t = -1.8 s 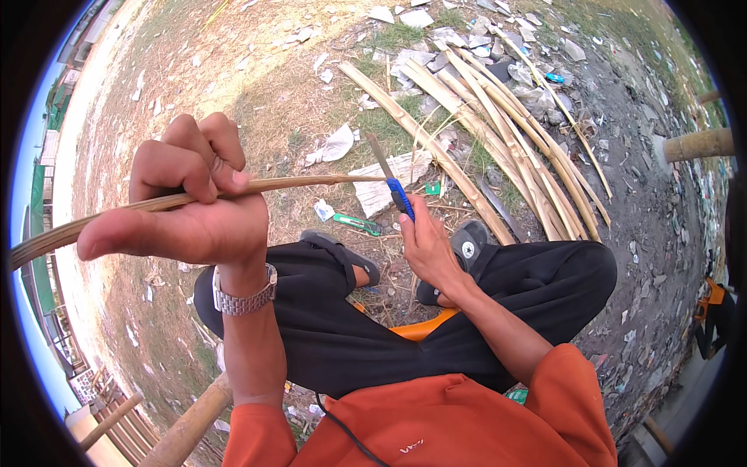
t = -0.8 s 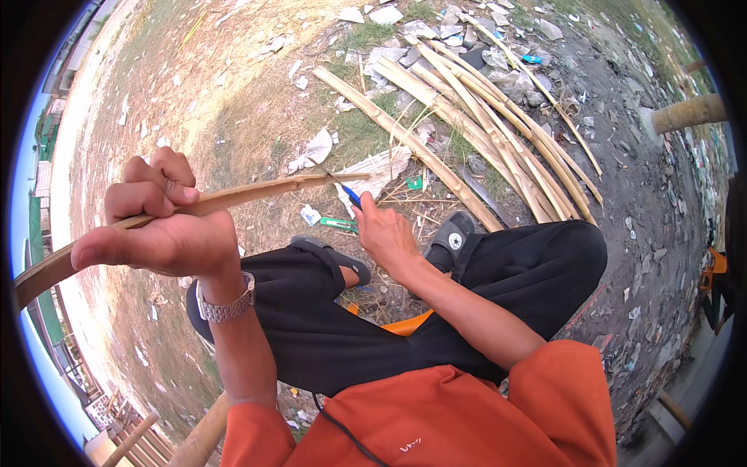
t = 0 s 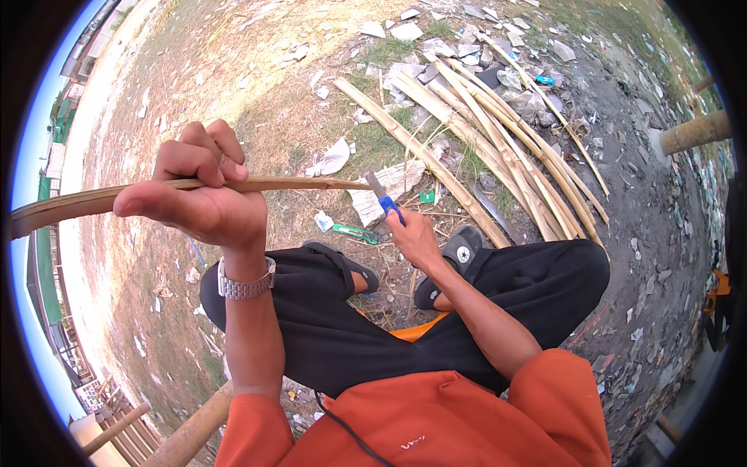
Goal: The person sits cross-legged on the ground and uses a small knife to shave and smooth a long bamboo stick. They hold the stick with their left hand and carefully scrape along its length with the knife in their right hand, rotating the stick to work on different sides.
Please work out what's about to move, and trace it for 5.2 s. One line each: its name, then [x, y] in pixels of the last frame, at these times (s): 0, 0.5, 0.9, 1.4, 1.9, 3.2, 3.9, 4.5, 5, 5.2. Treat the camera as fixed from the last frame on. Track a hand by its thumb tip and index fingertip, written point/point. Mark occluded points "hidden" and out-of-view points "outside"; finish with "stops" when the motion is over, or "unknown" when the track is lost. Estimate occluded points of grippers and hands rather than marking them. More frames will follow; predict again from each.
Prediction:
long bamboo strip: [259, 183] [266, 192] [262, 188] [266, 201] [274, 196] [291, 203] [291, 217] [288, 209] [286, 207] [281, 196]
blue-handled utility knife: [384, 200] [366, 200] [386, 211] [361, 206] [374, 199] [394, 196] [372, 199] [367, 202] [394, 205] [404, 200]
left hand: [116, 224]/[205, 185] [117, 258]/[199, 204] [115, 255]/[196, 204] [121, 274]/[202, 221] [128, 283]/[212, 218] [143, 301]/[228, 228] [144, 289]/[231, 227] [141, 268]/[224, 218] [125, 227]/[221, 207] [127, 214]/[221, 193]
right hand: [392, 210]/[397, 227] [378, 218]/[389, 221] [386, 226]/[395, 229] [370, 223]/[380, 220] [380, 215]/[389, 213] [395, 206]/[402, 207] [375, 214]/[384, 214] [370, 217]/[379, 215] [395, 219]/[401, 218] [407, 215]/[414, 214]

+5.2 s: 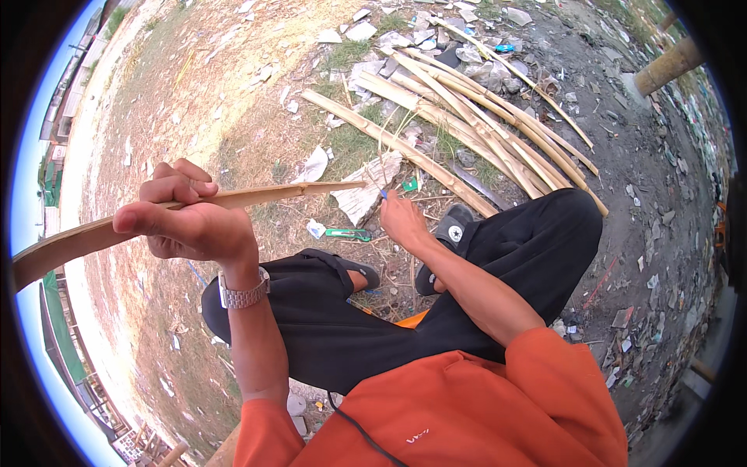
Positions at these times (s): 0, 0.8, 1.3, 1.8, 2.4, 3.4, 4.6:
blue-handled utility knife: [382, 193] [331, 196] [350, 195] [342, 197] [355, 200] [362, 197] [380, 196]
left hand: [115, 228]/[189, 207] [115, 241]/[186, 205] [121, 262]/[192, 214] [125, 265]/[196, 208] [122, 270]/[195, 211] [123, 259]/[196, 211] [126, 265]/[199, 215]
right hand: [388, 206]/[395, 205] [342, 209]/[352, 208] [353, 209]/[363, 211] [346, 210]/[356, 212] [356, 208]/[365, 209] [361, 209]/[370, 209] [381, 202]/[388, 202]

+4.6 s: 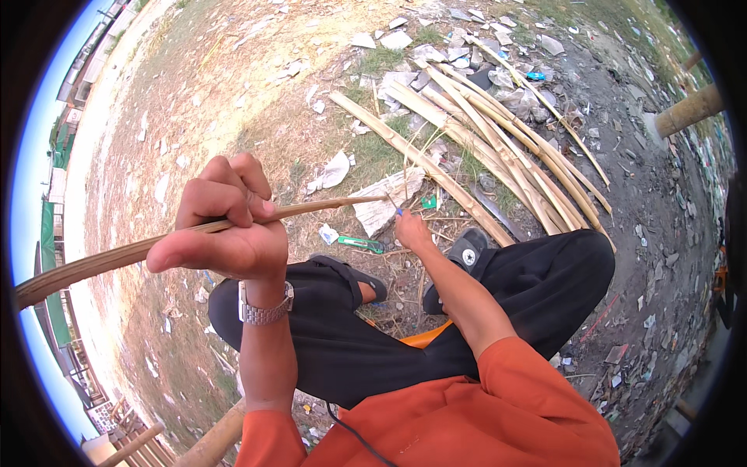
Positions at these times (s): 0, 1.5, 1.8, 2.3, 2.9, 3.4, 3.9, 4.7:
long bamboo strip: [286, 211] [298, 230] [277, 216] [285, 215] [264, 207] [292, 203] [308, 205] [300, 193]
blue-handled utility knife: [398, 209] [384, 198] [408, 213] [389, 208] [391, 185] [372, 211] stops
left hand: [145, 272]/[231, 219] [155, 250]/[247, 222] [142, 266]/[223, 224] [144, 285]/[225, 221] [127, 255]/[211, 204] [144, 261]/[236, 209] [149, 265]/[243, 215] [144, 224]/[234, 196]
right hand: [398, 215]/[405, 216] [392, 212]/[396, 208] [407, 225]/[414, 226] [391, 215]/[398, 217] [389, 196]/[397, 201] [372, 221]/[381, 222] [377, 225]/[385, 225] [380, 221]/[387, 222]

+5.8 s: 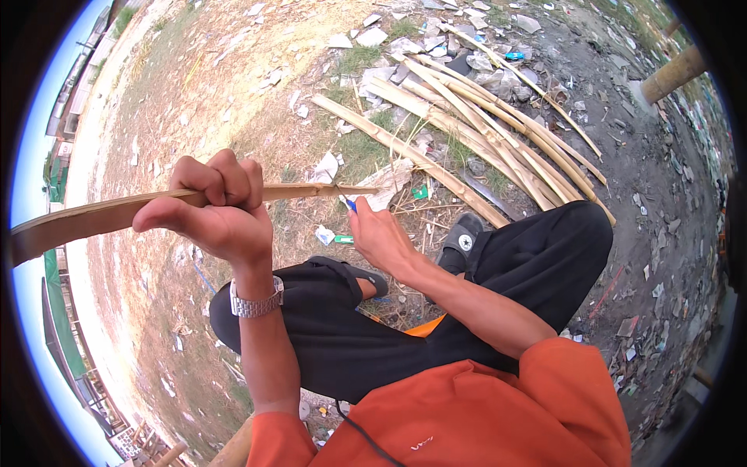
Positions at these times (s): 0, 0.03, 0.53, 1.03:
left hand: [132, 228]/[208, 198] [135, 229]/[213, 198] [122, 223]/[191, 201] [127, 216]/[202, 194]

